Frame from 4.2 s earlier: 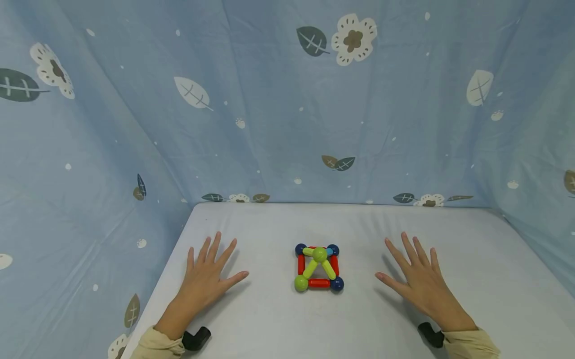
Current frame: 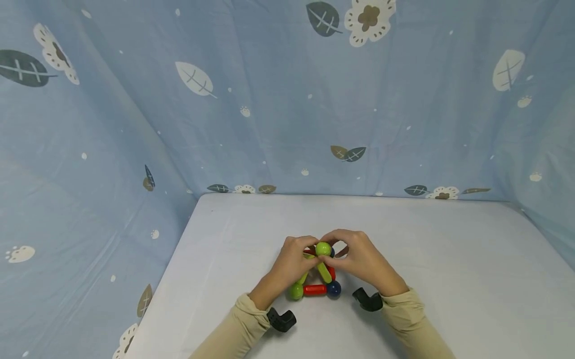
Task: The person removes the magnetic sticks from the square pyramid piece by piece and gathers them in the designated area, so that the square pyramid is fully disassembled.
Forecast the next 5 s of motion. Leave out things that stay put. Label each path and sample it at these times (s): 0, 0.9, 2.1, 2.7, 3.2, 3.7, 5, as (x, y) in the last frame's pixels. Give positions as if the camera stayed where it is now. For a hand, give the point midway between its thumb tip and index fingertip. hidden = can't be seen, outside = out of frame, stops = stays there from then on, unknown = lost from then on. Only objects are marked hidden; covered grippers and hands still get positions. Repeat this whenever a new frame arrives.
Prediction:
green magnetic ball: (323, 249) (349, 223) stops
light blue magnetic stick: hidden (325, 254) (324, 252) (324, 253) (330, 255) (327, 255) (286, 227)
left hand: (325, 255) (327, 257) (328, 257) (328, 257) (332, 260) (330, 259) (293, 230)
right hand: (318, 254) (348, 225) (345, 220) (362, 217) (333, 257) stops

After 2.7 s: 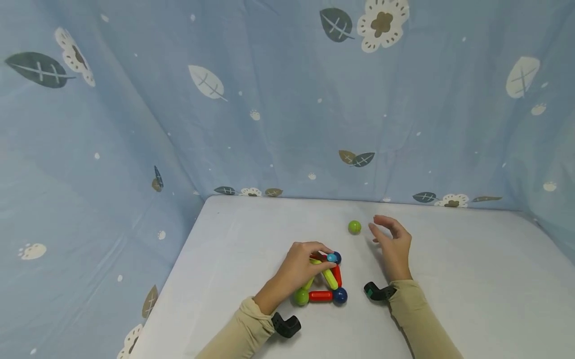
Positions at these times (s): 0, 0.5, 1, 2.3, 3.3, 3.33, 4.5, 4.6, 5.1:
light blue magnetic stick: (332, 258) (338, 260) (335, 260) (294, 231) (266, 240) stops
left hand: (335, 262) (340, 265) (337, 264) (301, 234) (268, 241) (270, 240) (315, 264) stops
right hand: (370, 223) (340, 262) stops

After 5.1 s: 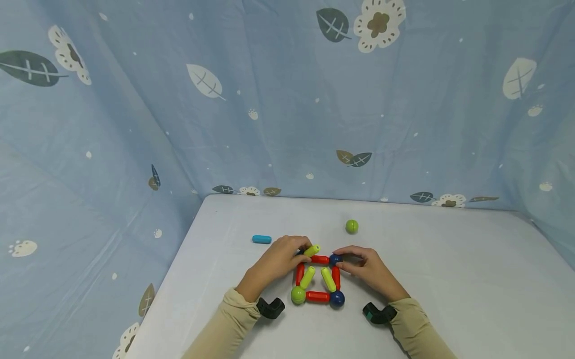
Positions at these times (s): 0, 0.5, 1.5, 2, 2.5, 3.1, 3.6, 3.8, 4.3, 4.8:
lime green magnetic stick: (312, 251) (310, 247) (248, 244) stops
left hand: (311, 259) (309, 254) (243, 248) (241, 250) (257, 248) (305, 282) (307, 287) (308, 287) (307, 285) (309, 282)

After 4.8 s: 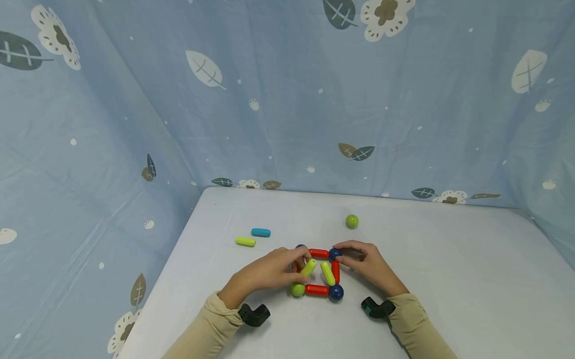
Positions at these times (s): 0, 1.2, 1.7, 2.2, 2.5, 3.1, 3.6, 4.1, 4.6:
lime green magnetic stick: (308, 268) (245, 248) (233, 251) stops
left hand: (308, 276) (240, 254) (229, 255) (233, 252) (256, 260) (295, 270) (332, 282) (330, 290) (332, 293)
right hand: (334, 257) (334, 257) (334, 257) (334, 257) (334, 257) (336, 281) (334, 289) stops

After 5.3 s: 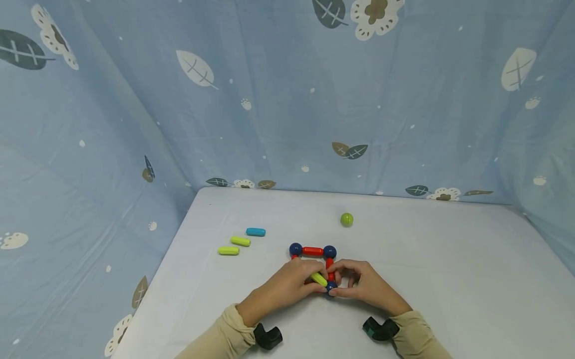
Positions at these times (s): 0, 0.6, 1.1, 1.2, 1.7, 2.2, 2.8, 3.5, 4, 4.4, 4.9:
lime green magnetic stick: (320, 279) (318, 278) (310, 271) (303, 265) (252, 259) (251, 260) stops
red magnetic stick: (295, 258) (295, 258) (295, 258) (295, 258) (295, 258) (295, 258) (302, 267) (323, 282) (322, 281) (322, 278) (307, 256)
green magnetic ball: (292, 287) (292, 287) (292, 287) (292, 287) (292, 287) (292, 287) (293, 287) (304, 279) stops
frame of red sticks and blue balls: (319, 267) (319, 267) (319, 270) (318, 271) (317, 270) (317, 271) (321, 277) (322, 308) stops
left hand: (326, 289) (325, 288) (318, 279) (310, 273) (257, 264) (258, 265) (299, 277) (315, 286) (316, 285) (316, 283) (302, 262)
right hand: (328, 285) (328, 285) (328, 285) (328, 285) (328, 286) (328, 285) (349, 260) (330, 284) stops

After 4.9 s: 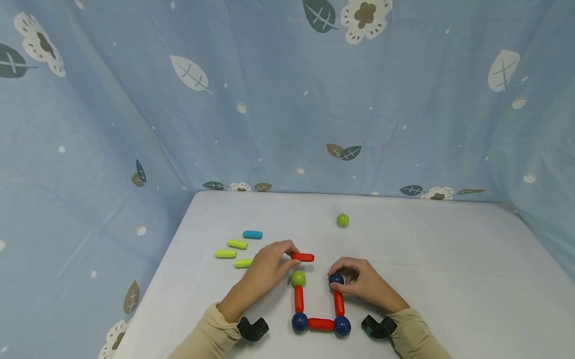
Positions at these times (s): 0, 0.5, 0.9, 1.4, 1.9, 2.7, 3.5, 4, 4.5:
red magnetic stick: (303, 257) (275, 250) (271, 247) stops
green magnetic ball: (298, 278) (298, 278) (298, 278) (298, 278) (298, 278) (325, 281) (329, 283) (334, 276) (351, 245)
frame of red sticks and blue balls: (321, 308) (320, 308) (320, 308) (320, 308) (320, 308) (306, 309) stops
left hand: (298, 263) (269, 254) (264, 253) (268, 254) (293, 305) (306, 286) (308, 290) stops
right hand: (328, 284) (328, 284) (328, 284) (327, 284) (328, 283) (325, 283) (326, 285) (331, 279) (349, 248)

